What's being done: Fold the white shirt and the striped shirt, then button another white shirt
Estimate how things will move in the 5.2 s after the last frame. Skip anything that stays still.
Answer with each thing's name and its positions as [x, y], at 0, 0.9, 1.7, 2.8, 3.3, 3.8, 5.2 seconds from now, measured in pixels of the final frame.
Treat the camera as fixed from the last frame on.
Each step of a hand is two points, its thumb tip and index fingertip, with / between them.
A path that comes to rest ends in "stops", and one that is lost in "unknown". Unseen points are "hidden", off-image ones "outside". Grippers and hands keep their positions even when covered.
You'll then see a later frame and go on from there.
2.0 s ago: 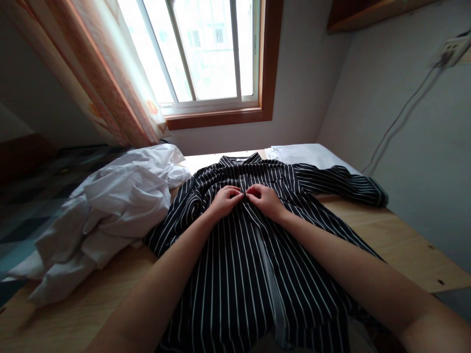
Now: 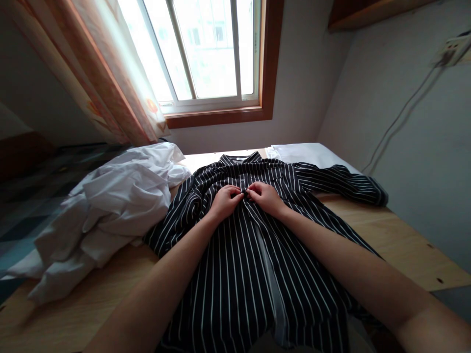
left hand: [243, 194]/[244, 197] [244, 195]/[244, 198] [245, 207]/[244, 188] [244, 191]/[243, 180] [242, 197]/[243, 199] [248, 203]/[247, 202] [249, 201]/[247, 204]
right hand: [249, 191]/[247, 194] [246, 193]/[247, 197] [255, 209]/[247, 194] [256, 196]/[249, 187] [255, 196]/[253, 196] [253, 200]/[255, 201] [254, 195]/[252, 196]

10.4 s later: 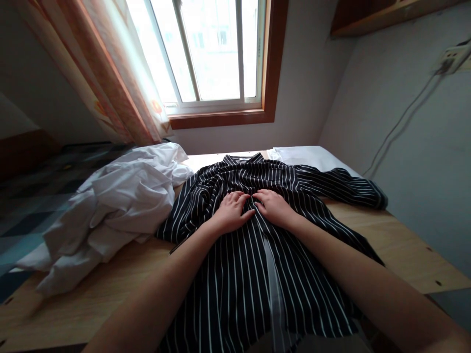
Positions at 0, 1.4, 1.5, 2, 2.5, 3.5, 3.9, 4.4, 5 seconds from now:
black shirt with white stripes: [253, 230] [251, 208] [250, 208] [250, 210] [251, 211] stops
left hand: [254, 211]/[250, 198] [244, 209]/[244, 193] [244, 208]/[245, 195] [239, 205]/[247, 199] [245, 206]/[248, 199] [250, 204]/[247, 204] stops
right hand: [256, 202]/[252, 197] [252, 185]/[246, 180] [252, 185]/[244, 181] [254, 200]/[254, 195] [260, 201]/[260, 202] [257, 198]/[254, 197] stops

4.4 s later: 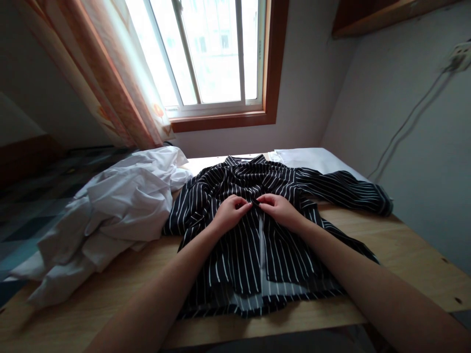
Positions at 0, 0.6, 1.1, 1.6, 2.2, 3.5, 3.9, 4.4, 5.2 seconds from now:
right hand: [259, 206]/[254, 203] [259, 207]/[253, 204] [258, 210]/[253, 205] [257, 208]/[254, 211] stops

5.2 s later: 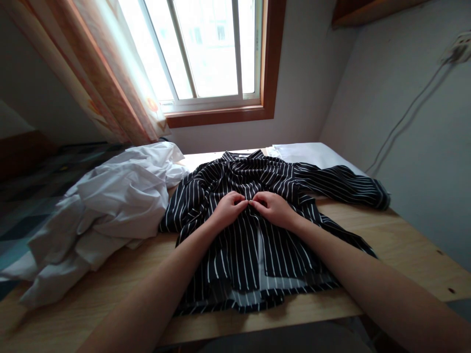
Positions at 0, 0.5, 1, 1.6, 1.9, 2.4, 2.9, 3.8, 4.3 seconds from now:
black shirt with white stripes: [252, 215] [251, 215] [252, 215] [252, 215] [252, 215] [252, 215] [252, 215] [252, 210] [252, 203]
left hand: [248, 201]/[246, 206] [249, 203]/[246, 206] [250, 203]/[247, 206] [250, 204]/[246, 206] [250, 204]/[246, 206] [249, 204]/[247, 206] [250, 203]/[246, 204] [254, 231]/[249, 203] [243, 219]/[242, 195]
right hand: [251, 203]/[254, 208] [252, 202]/[255, 208] [253, 200]/[256, 208] [253, 201]/[255, 208] [253, 202]/[255, 208] [254, 204]/[253, 207] [255, 202]/[253, 205] [267, 212]/[260, 207] [267, 212]/[255, 202]

